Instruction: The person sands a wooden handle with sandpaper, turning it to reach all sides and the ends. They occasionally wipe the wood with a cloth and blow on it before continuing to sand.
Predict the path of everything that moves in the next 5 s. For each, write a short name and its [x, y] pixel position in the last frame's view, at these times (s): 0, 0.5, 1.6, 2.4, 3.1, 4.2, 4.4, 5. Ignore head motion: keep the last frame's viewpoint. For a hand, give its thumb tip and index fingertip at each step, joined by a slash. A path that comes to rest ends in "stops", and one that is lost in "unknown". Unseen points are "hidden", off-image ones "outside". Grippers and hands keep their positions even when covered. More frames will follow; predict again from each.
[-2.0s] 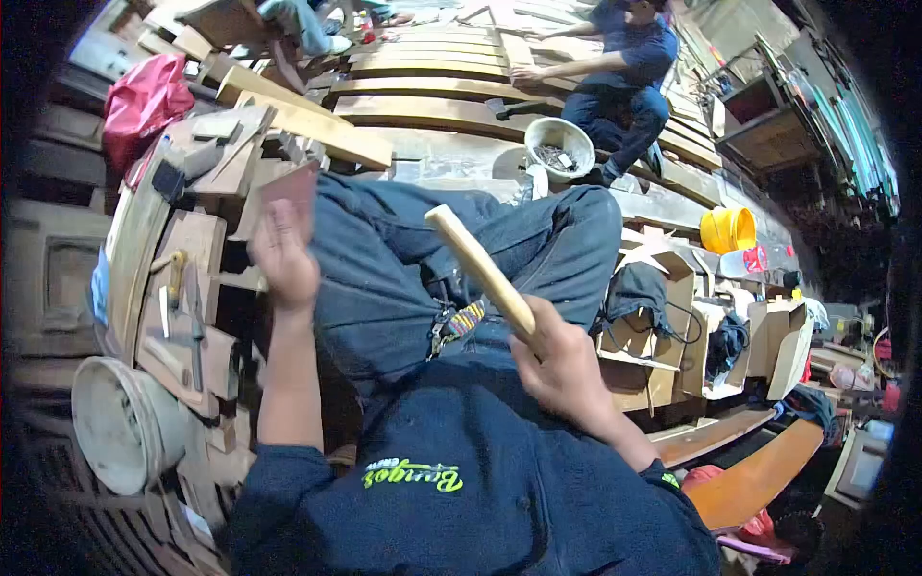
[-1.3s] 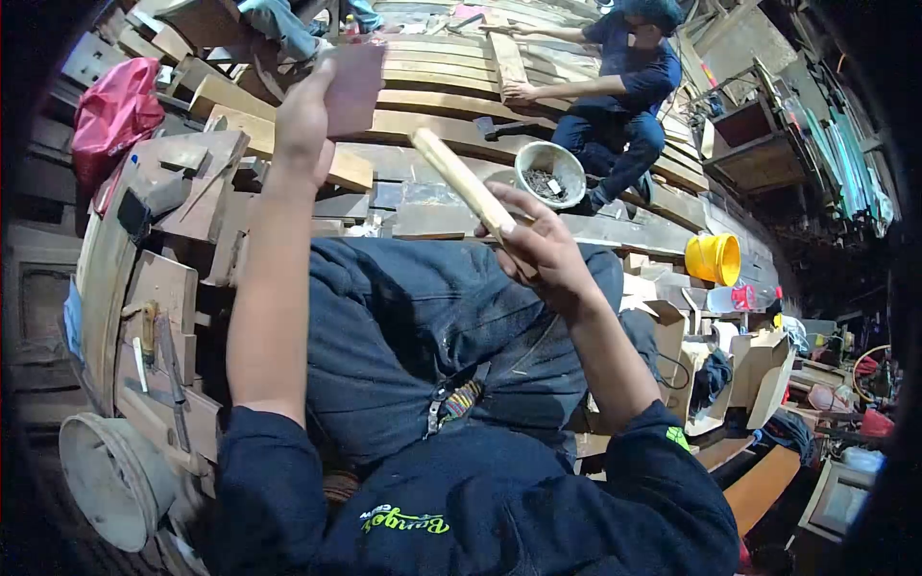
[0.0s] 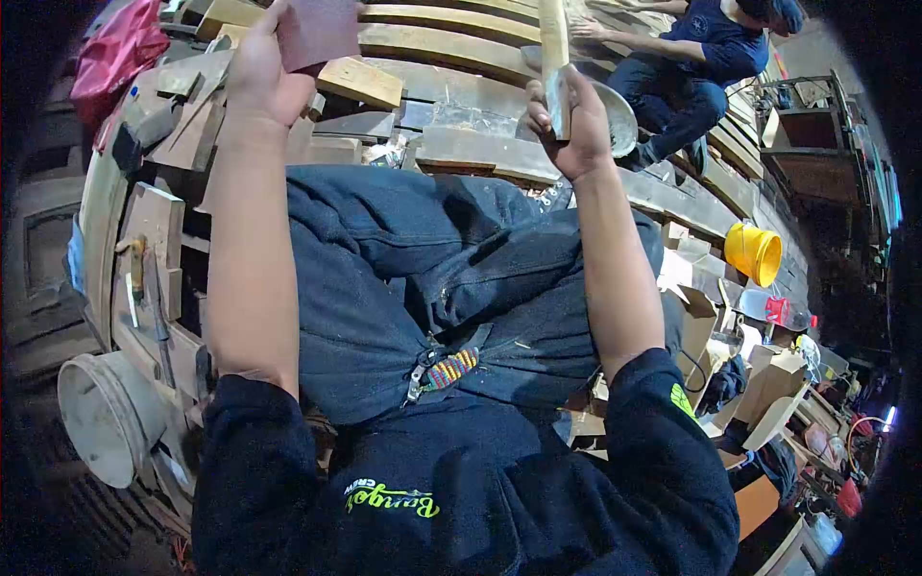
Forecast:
light wooden handle: [555, 58] [533, 16] [472, 44] [494, 68] [494, 58] [476, 32] [467, 23] [457, 33]
maroon sandpaper sheet: [320, 29] outside [427, 12] [470, 4] outside [508, 20] [511, 28] [507, 40]
left hand: outside outside outside [493, 17]/[507, 3] outside [502, 36]/[513, 25] [506, 52]/[520, 35] [495, 42]/[499, 32]
right hand: [571, 67]/[529, 65] [546, 13]/[510, 21] [493, 48]/[462, 70] [491, 113]/[472, 75] [508, 109]/[474, 88] [500, 105]/[497, 69] [492, 101]/[493, 70] [492, 112]/[500, 84]

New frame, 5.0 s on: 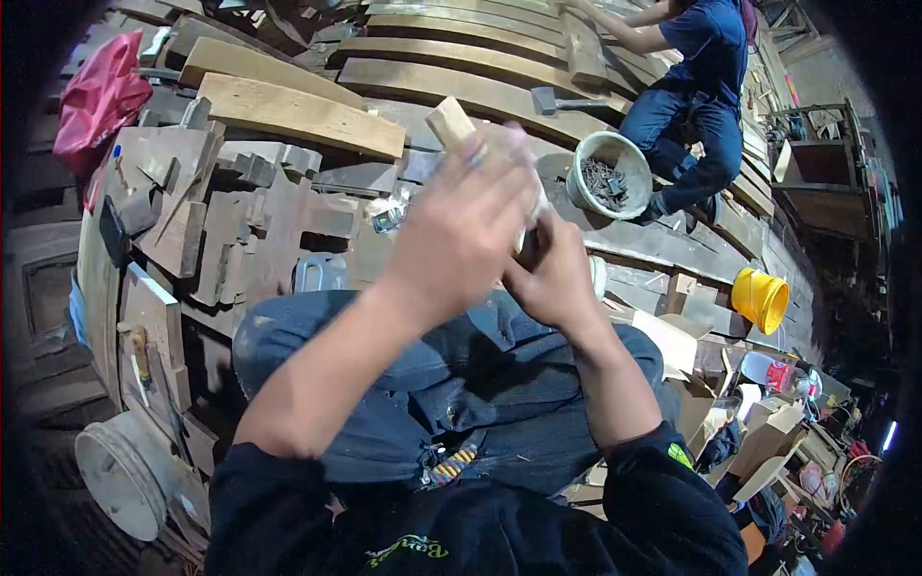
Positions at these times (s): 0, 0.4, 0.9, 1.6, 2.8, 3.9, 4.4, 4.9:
light wooden handle: [461, 141] [462, 136] [490, 198] [496, 172] [501, 158] [495, 203] [440, 126] [493, 208]
maroon sandpaper sheet: [524, 180] [531, 188] [425, 112] [441, 169] [384, 136] [464, 105] [512, 173] hidden
left hand: [509, 187]/[515, 162] [518, 213]/[532, 184] [467, 134]/[476, 104] [418, 114]/[461, 113] [385, 96]/[395, 78] [470, 121]/[497, 87] [526, 213]/[545, 189] [441, 130]/[442, 112]
right hand: [500, 256]/[512, 216] [497, 250]/[513, 212] [497, 251]/[511, 218] [493, 210]/[502, 201] [526, 207]/[509, 184] [500, 279]/[494, 261] [500, 272]/[491, 239] [503, 282]/[488, 255]

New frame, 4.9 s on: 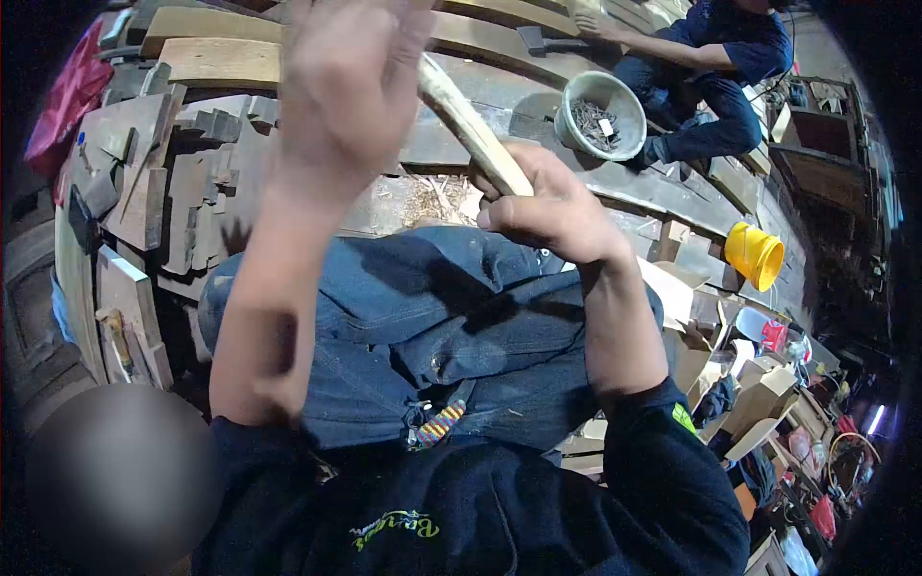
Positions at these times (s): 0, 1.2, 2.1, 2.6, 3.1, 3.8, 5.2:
light wooden handle: [473, 132] [448, 56] [480, 80] [466, 80] [467, 105] [418, 56] [486, 93]
maroon sandpaper sheet: hidden [550, 114] [373, 64] [394, 81] outside [519, 91] outside
left hand: [407, 44]/[408, 25] [521, 155]/[542, 127] [333, 27]/[377, 18] [345, 35]/[388, 28] [413, 28]/outside [531, 152]/[544, 99] [380, 18]/outside
right hand: [487, 217]/[468, 187] [507, 196]/[484, 155] [480, 163]/[481, 141] [488, 134]/[454, 134] [500, 122]/[452, 145] [486, 220]/[466, 161] [495, 137]/[480, 158]

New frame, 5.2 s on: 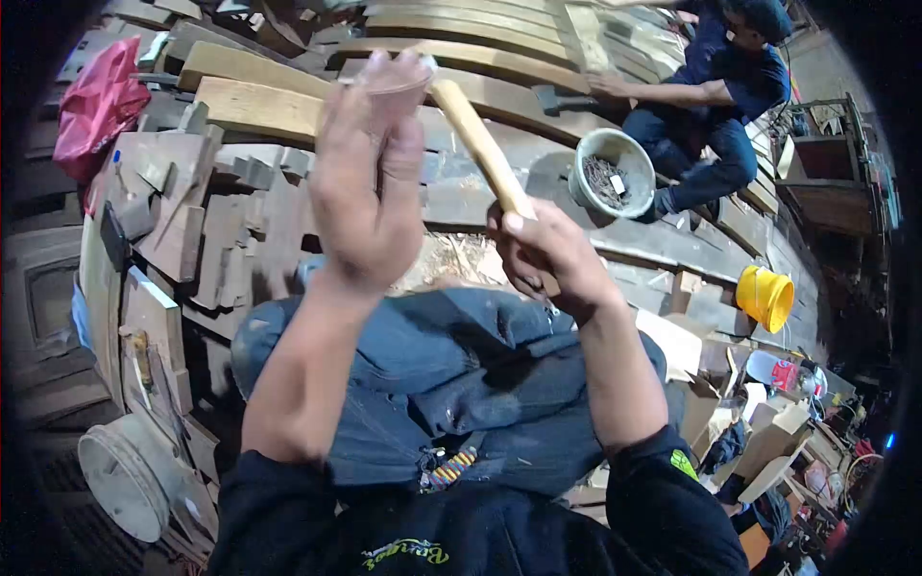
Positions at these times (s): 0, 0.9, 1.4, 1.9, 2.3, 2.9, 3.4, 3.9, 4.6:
light wooden handle: [498, 173] [496, 130] [499, 126] [502, 138] [513, 157] [492, 129] [528, 200] [517, 206] [503, 171]
maroon sandpaper sheet: [396, 84] [533, 164] [546, 189] [521, 187] [518, 222] [528, 190] [502, 146] [458, 147] [387, 135]
left hand: [409, 115]/[421, 75] [534, 209]/[553, 169] [524, 211]/[562, 175] [531, 225]/[560, 183] [534, 234]/[567, 197] [520, 225]/[555, 189] [490, 180]/[517, 135] [492, 186]/[507, 141] [371, 97]/[405, 89]
right hand: [506, 214]/[493, 231] [553, 193]/[511, 229] [561, 192]/[525, 231] [560, 193]/[525, 226] [569, 193]/[535, 214] [571, 189]/[530, 209] [548, 189]/[515, 224] [530, 207]/[499, 219] [527, 207]/[496, 208]

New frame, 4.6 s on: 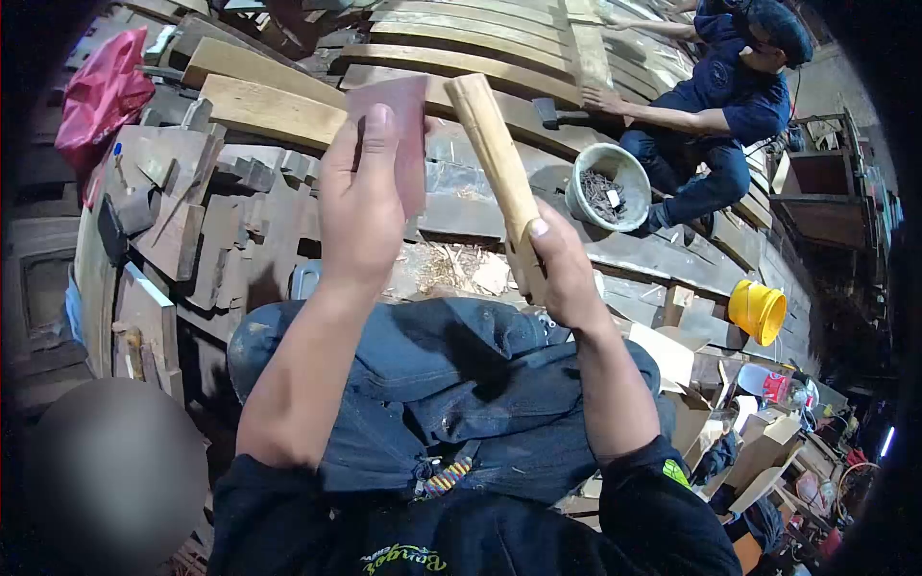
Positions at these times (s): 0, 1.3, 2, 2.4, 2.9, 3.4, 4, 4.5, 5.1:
light wooden handle: [510, 184] [498, 184] [477, 204] [471, 204] [474, 198] [485, 191] [485, 195] [474, 203] [471, 202]
maroon sandpaper sheet: [401, 144] [441, 179] [418, 174] [417, 166] [421, 165] [446, 200] [444, 204] [428, 178] [427, 179]
left hand: [388, 105]/[420, 99] [449, 133]/[448, 133] [419, 127]/[425, 138] [417, 125]/[419, 136] [424, 123]/[423, 138] [445, 143]/[439, 157] [449, 156]/[442, 159] [437, 140]/[432, 150] [431, 133]/[413, 140]
right hand: [533, 220]/[501, 220] [510, 228]/[507, 215] [484, 244]/[493, 243] [483, 251]/[492, 245] [484, 250]/[491, 243] [494, 243]/[500, 243] [495, 242]/[492, 245] [491, 245]/[486, 250] [493, 242]/[488, 243]

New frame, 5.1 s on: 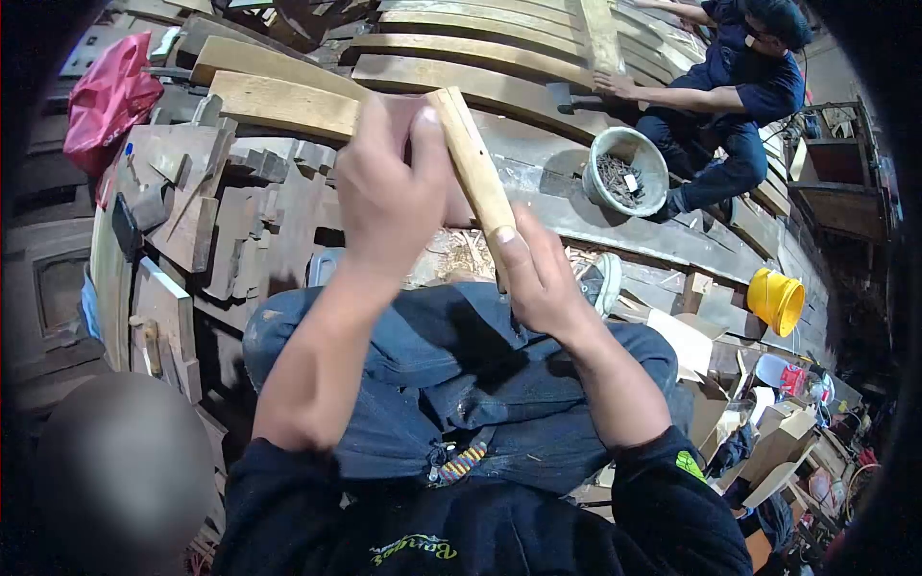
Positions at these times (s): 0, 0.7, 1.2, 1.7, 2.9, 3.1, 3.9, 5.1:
light wooden handle: [481, 184] [480, 188] [489, 185] [489, 187] [504, 191] stops
maroon sandpaper sheet: [435, 161] [433, 165] [368, 127] [376, 70] [466, 110] [467, 111] [469, 112] [481, 120]
left hand: [436, 115]/[420, 123] [417, 108]/[401, 123] [337, 77]/[351, 80] [386, 91]/[369, 41] [493, 153]/[495, 91] [496, 158]/[494, 91] [496, 158]/[496, 92] [490, 169]/[510, 120]
right hand: [505, 224]/[500, 225] [499, 228]/[495, 221] [516, 215]/[492, 215] [527, 211]/[489, 208] [494, 233]/[510, 200] stops

